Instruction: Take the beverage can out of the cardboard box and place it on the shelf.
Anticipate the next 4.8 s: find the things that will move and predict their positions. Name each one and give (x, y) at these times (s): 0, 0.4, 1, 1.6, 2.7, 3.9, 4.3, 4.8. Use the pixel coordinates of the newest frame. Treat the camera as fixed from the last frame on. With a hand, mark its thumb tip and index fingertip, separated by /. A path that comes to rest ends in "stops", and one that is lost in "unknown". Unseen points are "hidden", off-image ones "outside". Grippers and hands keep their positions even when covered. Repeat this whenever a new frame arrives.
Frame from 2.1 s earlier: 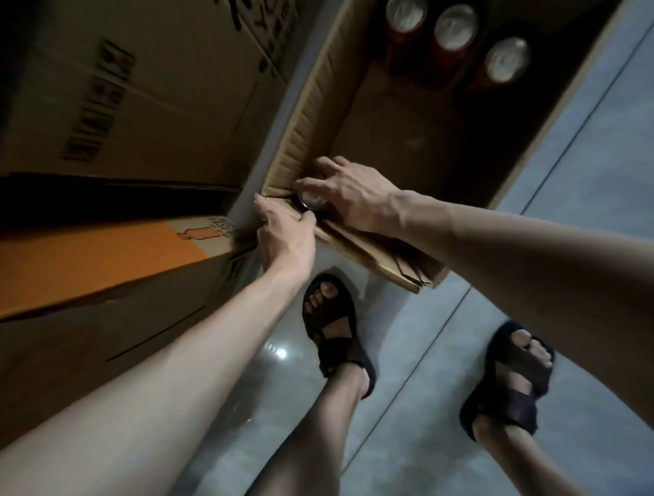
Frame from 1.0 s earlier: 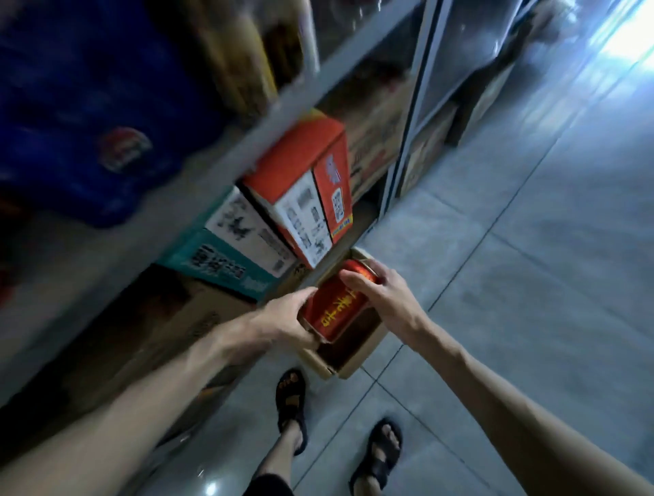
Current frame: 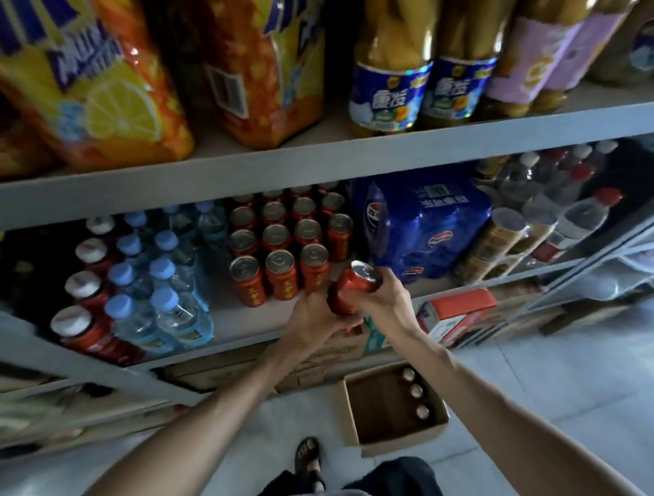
red beverage can: (354, 286) (351, 272) (346, 263) stops
red beverage can: (420, 412) (420, 412) (420, 412) (420, 412) (420, 412) (413, 410) (472, 397) (458, 364)
left hand: (365, 320)/(347, 284) (286, 319)/(271, 310) (279, 321)/(234, 301) (282, 325)/(231, 301) (418, 406)/(418, 392) (400, 418)/(410, 391) (475, 422)/(469, 392) (468, 395)/(452, 354)
right hand: (342, 294)/(364, 271) (344, 288)/(356, 251) (349, 279)/(352, 248) (355, 274)/(350, 243) (467, 442)/(463, 438) (411, 414)/(421, 406) (479, 399)/(478, 388) (489, 374)/(470, 333)

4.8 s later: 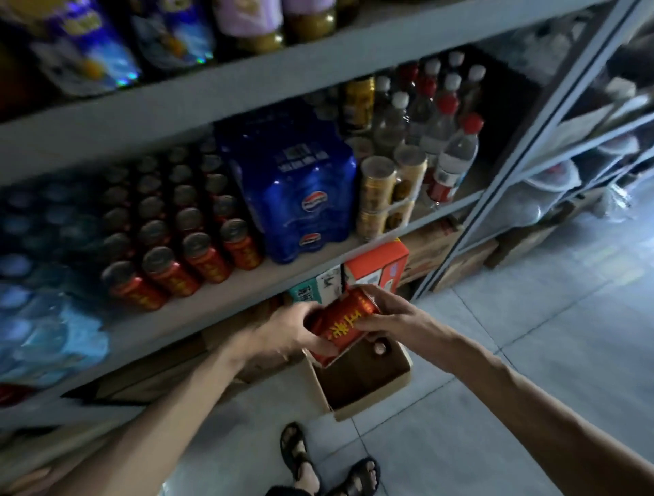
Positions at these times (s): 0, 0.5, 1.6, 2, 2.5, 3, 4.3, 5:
red beverage can: (342, 322) (252, 301) (231, 272) stops
red beverage can: (377, 349) (377, 349) (377, 349) (377, 349) (377, 349) (377, 349) (375, 354) (412, 346)
left hand: (339, 352)/(336, 314) (254, 337)/(244, 304) (184, 332)/(141, 321) (184, 335)/(140, 322) (167, 337)/(161, 333) (345, 358)/(343, 351) (345, 360)/(349, 336) (410, 361)/(406, 344)
right hand: (353, 328)/(349, 290) (224, 299)/(241, 285) (213, 287)/(223, 246) (216, 287)/(226, 243) (228, 297)/(242, 254) (394, 371)/(389, 367) (370, 358)/(381, 349) (420, 328)/(411, 340)

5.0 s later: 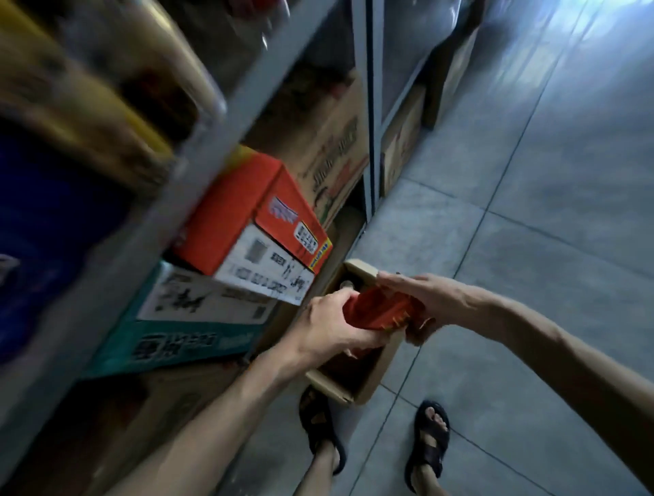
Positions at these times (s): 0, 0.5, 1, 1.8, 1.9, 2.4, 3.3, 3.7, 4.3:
red beverage can: (380, 311) hidden hidden outside outside outside outside stops

